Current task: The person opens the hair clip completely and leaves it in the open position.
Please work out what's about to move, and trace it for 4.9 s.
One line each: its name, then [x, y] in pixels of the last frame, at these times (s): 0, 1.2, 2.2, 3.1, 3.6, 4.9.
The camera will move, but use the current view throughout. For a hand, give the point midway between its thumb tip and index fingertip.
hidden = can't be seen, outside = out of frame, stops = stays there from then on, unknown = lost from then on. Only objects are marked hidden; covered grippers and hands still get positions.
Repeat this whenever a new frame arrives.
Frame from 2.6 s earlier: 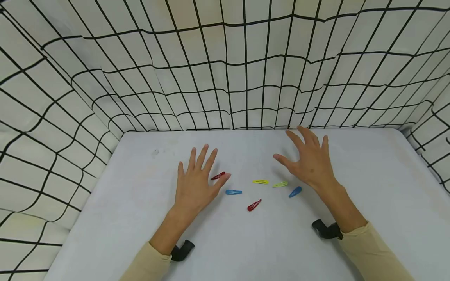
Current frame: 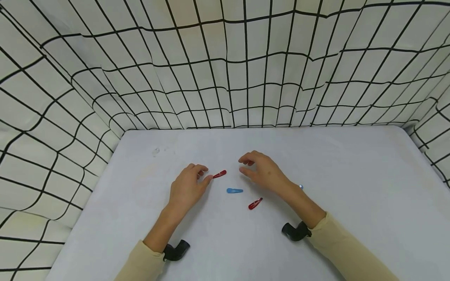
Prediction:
right hand: [231, 166] [220, 172] [217, 175] [217, 175] [216, 171] [216, 168]

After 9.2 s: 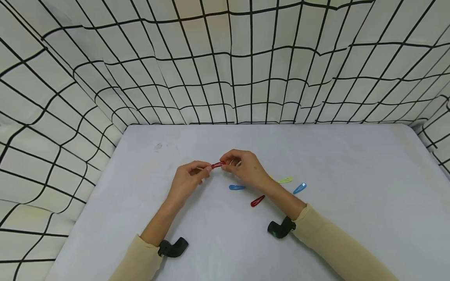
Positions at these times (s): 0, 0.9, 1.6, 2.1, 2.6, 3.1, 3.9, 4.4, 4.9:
red snap hair clip: [218, 165] [218, 167] [216, 170] [217, 172] [217, 173] stops
left hand: [203, 168] [205, 168] [203, 171] [203, 174] [203, 176] [204, 177] [204, 176] [205, 173] [210, 176]
right hand: [213, 165] [211, 167] [212, 170] [211, 172] [212, 174] [212, 174] [213, 173] [216, 169] [220, 173]

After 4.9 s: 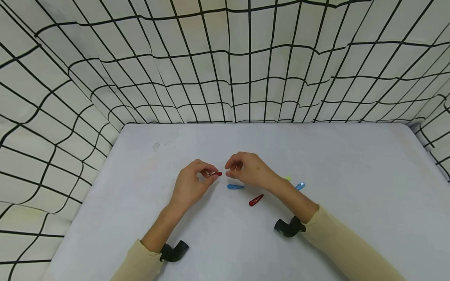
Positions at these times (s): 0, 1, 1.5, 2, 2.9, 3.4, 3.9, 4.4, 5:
blue snap hair clip: [236, 187] [236, 187] [236, 187] [236, 187] [235, 187] [235, 186] [234, 182] [232, 179] [230, 177]
left hand: [208, 175] [215, 180] [218, 184] [220, 186] [222, 189] [222, 188] [221, 183] [220, 181] [218, 180]
right hand: [218, 172] [225, 180] [229, 183] [232, 186] [231, 188] [231, 187] [231, 182] [228, 178] [226, 174]

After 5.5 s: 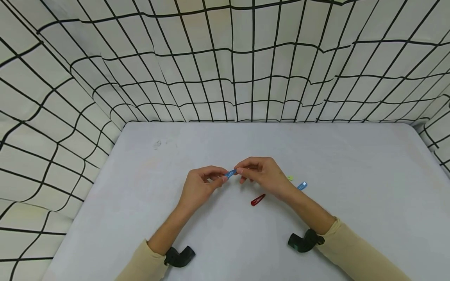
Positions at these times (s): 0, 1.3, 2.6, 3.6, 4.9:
right hand: [228, 171] [227, 172] [226, 172] [227, 172] [223, 179]

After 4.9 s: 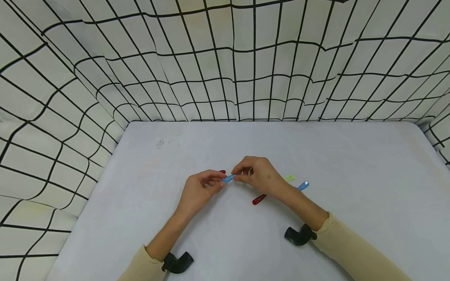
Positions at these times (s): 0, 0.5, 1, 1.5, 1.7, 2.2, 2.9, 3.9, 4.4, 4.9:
blue snap hair clip: [229, 178] [226, 180] [225, 182] [224, 184] [224, 185] [224, 186] [225, 186] [225, 186] [225, 186] hidden
left hand: [217, 181] [216, 182] [214, 186] [213, 188] [212, 188] [213, 188] [215, 185] [224, 187] [231, 190] [238, 194]
right hand: [224, 178] [223, 179] [222, 182] [221, 183] [221, 184] [222, 185] [226, 181] [239, 181] [247, 185] [251, 187]

